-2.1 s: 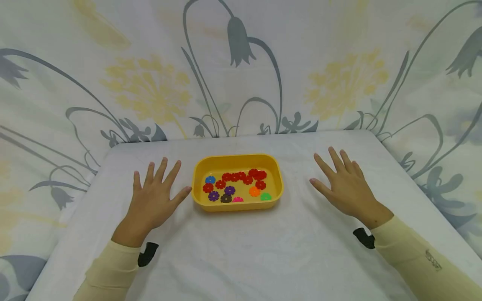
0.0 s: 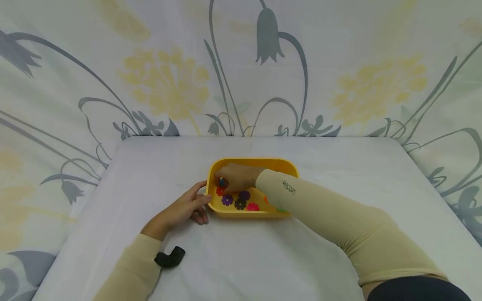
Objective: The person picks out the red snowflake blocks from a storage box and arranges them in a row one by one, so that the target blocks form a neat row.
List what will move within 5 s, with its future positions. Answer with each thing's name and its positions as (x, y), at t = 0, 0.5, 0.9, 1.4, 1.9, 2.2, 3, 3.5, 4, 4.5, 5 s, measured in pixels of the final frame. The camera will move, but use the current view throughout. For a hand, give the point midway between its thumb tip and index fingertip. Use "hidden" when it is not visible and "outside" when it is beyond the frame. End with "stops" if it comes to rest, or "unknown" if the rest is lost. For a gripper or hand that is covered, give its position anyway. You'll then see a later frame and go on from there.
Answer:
red snowflake block: (221, 191) (223, 192) (224, 176) (220, 237) (223, 250) stops
right hand: (221, 191) (223, 190) (227, 176) (227, 232) (226, 246) (226, 247) (234, 177) (231, 180) (229, 189) (229, 186) (235, 186)

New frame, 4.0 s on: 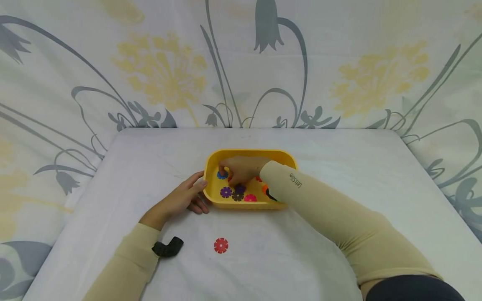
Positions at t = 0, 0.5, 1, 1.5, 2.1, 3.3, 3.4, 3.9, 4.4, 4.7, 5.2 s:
red snowflake block: (230, 179) (232, 178) (234, 178) (234, 179) (233, 171) (237, 241) stops
right hand: (227, 181) (227, 178) (233, 179) (235, 180) (236, 172) (238, 237) (238, 237) (237, 237) (252, 202) (267, 178) (266, 182)

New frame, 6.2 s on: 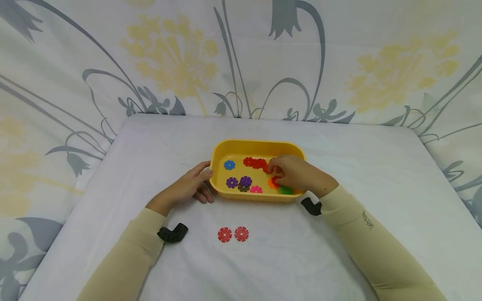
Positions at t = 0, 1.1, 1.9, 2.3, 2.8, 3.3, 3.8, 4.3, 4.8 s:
red snowflake block: (276, 180) (273, 185) (266, 193) (254, 231) (258, 235) stops
right hand: (272, 179) (272, 186) (269, 195) (255, 230) (257, 235) (255, 231) (254, 229) (267, 176) (252, 159)

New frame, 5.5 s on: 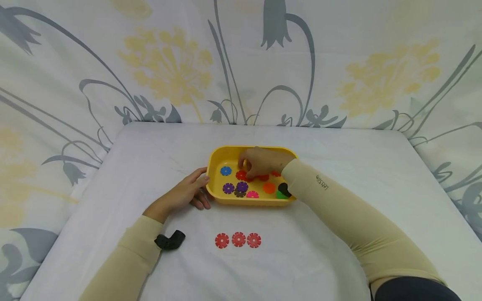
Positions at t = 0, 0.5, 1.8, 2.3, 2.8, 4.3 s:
red snowflake block: (241, 175) (237, 181) (243, 174) (269, 176) (272, 232) (270, 239)
right hand: (243, 174) (241, 178) (247, 175) (271, 180) (277, 231) (273, 228)

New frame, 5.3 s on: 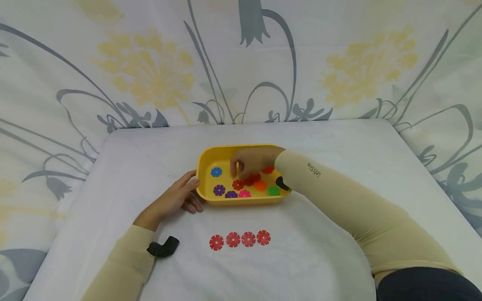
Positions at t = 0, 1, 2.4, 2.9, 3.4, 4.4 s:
red snowflake block: (238, 185) (237, 182) (276, 230) (278, 234) stops
right hand: (238, 180) (239, 180) (279, 227) (280, 227) (277, 228) (252, 179)

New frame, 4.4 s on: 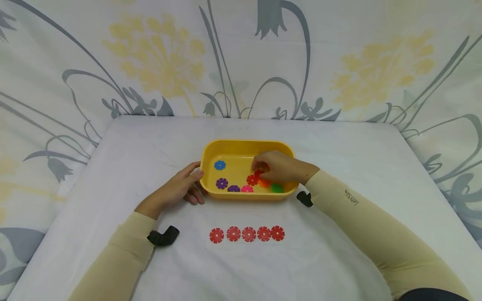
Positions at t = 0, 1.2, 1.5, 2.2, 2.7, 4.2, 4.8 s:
red snowflake block: (259, 174) (267, 171) (286, 192) (292, 231) stops
right hand: (256, 175) (264, 173) (284, 194) (290, 231) (291, 229) (251, 180) (253, 181)

